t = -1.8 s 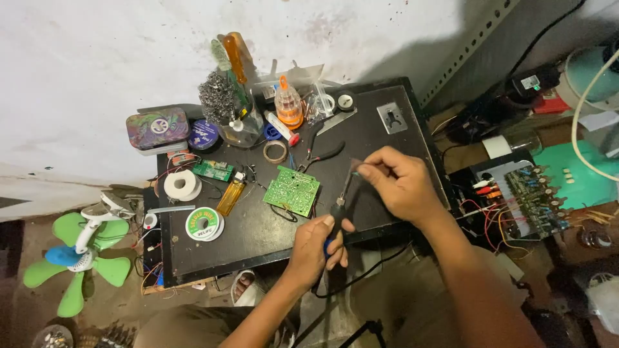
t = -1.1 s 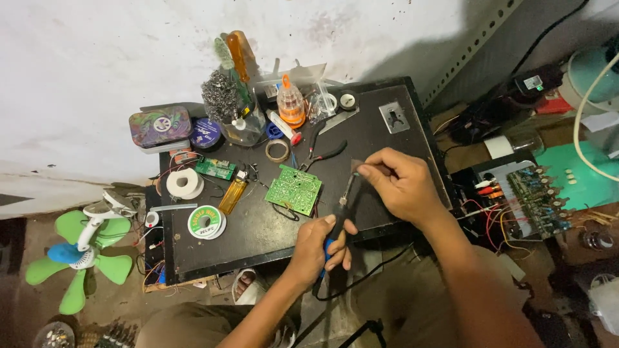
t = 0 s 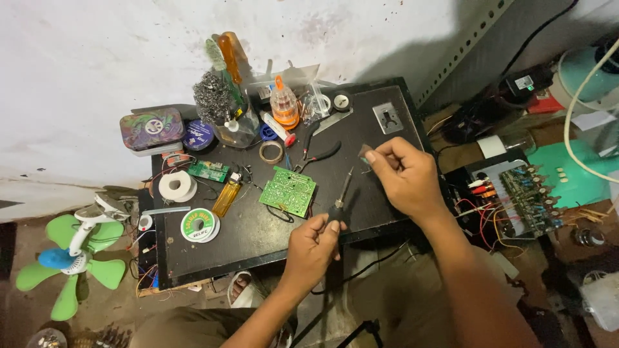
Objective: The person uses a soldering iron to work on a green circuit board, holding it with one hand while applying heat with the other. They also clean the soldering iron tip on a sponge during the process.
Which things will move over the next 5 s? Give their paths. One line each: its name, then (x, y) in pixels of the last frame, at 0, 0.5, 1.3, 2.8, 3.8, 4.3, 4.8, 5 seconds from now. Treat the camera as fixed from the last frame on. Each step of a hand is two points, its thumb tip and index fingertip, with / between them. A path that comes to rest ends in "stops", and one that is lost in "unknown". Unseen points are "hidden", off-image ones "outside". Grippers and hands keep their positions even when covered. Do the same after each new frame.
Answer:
small reddish-brown sandpaper piece: (366, 153) (358, 165) (366, 154) (358, 162) (370, 155) (360, 171) (376, 162) (375, 162)
left hand: (336, 223)/(345, 233) (343, 225)/(341, 229) (326, 216)/(346, 217) (327, 218)/(343, 232) (332, 218)/(342, 233) (340, 223)/(339, 235) (345, 228)/(332, 233) (344, 228)/(331, 232)
right hand: (369, 155)/(375, 167) (359, 165)/(375, 182) (371, 157)/(373, 165) (358, 160)/(366, 171) (370, 155)/(385, 172) (360, 169)/(377, 187) (377, 160)/(395, 181) (376, 161)/(393, 179)

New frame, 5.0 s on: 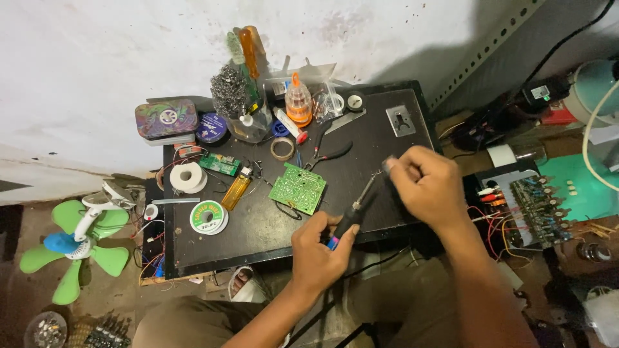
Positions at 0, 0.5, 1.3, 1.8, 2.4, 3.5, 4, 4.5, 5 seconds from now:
blue-handled soldering iron: (345, 224) (343, 221) (374, 204) (430, 197) (394, 197) (373, 217) (371, 217) stops
small reddish-brown sandpaper piece: (389, 163) (392, 158) (405, 150) stops
left hand: (355, 227)/(341, 231) (354, 224)/(345, 226) (376, 204)/(376, 204) (317, 219)/(271, 188) (318, 204)/(272, 171) (316, 199)/(265, 164) (316, 200)/(271, 167) stops
right hand: (391, 162)/(408, 181) (395, 163)/(402, 171) (407, 246)/(376, 217) (446, 188)/(435, 192) (387, 193)/(387, 179) (363, 216)/(366, 205) (360, 216)/(363, 204) (358, 216)/(361, 203) (355, 215)/(358, 204)

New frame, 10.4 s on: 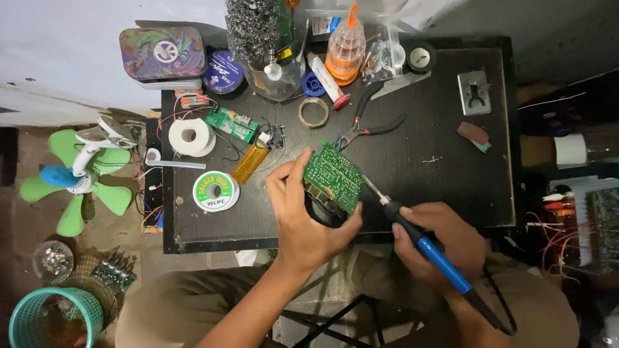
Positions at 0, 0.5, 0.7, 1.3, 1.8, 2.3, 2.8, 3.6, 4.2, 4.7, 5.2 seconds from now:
blue-handled soldering iron: (413, 233) (410, 236) (411, 235) (447, 213) (477, 176) (450, 167) (451, 168) (448, 163) stops
green circuit board: (333, 178) (334, 177) (334, 177) (332, 174) (344, 172) (350, 177) stops
left hand: (357, 202)/(306, 149) (358, 202)/(307, 149) (357, 201)/(307, 149) (350, 202)/(302, 145) (340, 205)/(330, 136) (341, 199)/(338, 137) (342, 200)/(336, 131) (342, 199)/(336, 134) (345, 199)/(340, 137) stops
right hand: (394, 228)/(401, 217) (389, 234)/(396, 217) (393, 232)/(398, 215) (441, 205)/(444, 191) (492, 165)/(458, 167) (451, 152)/(439, 167) (451, 151)/(440, 167) (447, 147)/(437, 165) (445, 146)/(438, 167) stops

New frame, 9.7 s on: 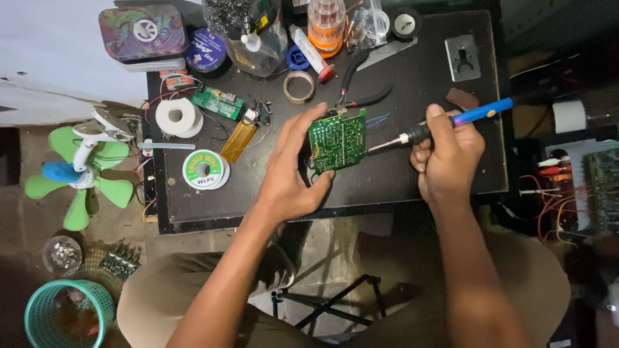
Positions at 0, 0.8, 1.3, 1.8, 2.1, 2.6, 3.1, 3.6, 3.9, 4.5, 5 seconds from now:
blue-handled soldering iron: (436, 126) (436, 125) (435, 126) (434, 125) (435, 126) (446, 124) (460, 124) (477, 126) (470, 125) (448, 127) (437, 133)
green circuit board: (338, 142) (337, 142) (337, 142) (337, 141) (336, 141) (334, 132) (336, 132) (335, 130) (338, 129) (332, 129) (335, 138)
left hand: (330, 170)/(324, 104) (329, 170)/(323, 103) (328, 170)/(323, 102) (330, 170)/(323, 103) (329, 169)/(320, 97) (341, 165)/(304, 96) (342, 165)/(310, 100) (344, 164)/(308, 100) (343, 160)/(306, 97) (335, 156)/(301, 102) (349, 165)/(308, 106)
right hand: (432, 111)/(429, 130) (433, 110)/(430, 130) (429, 110)/(427, 132) (431, 110)/(427, 131) (430, 110)/(428, 132) (445, 105)/(437, 129) (467, 103)/(447, 125) (489, 105)/(459, 122) (482, 106)/(452, 115) (443, 114)/(433, 118) (432, 121)/(426, 127)

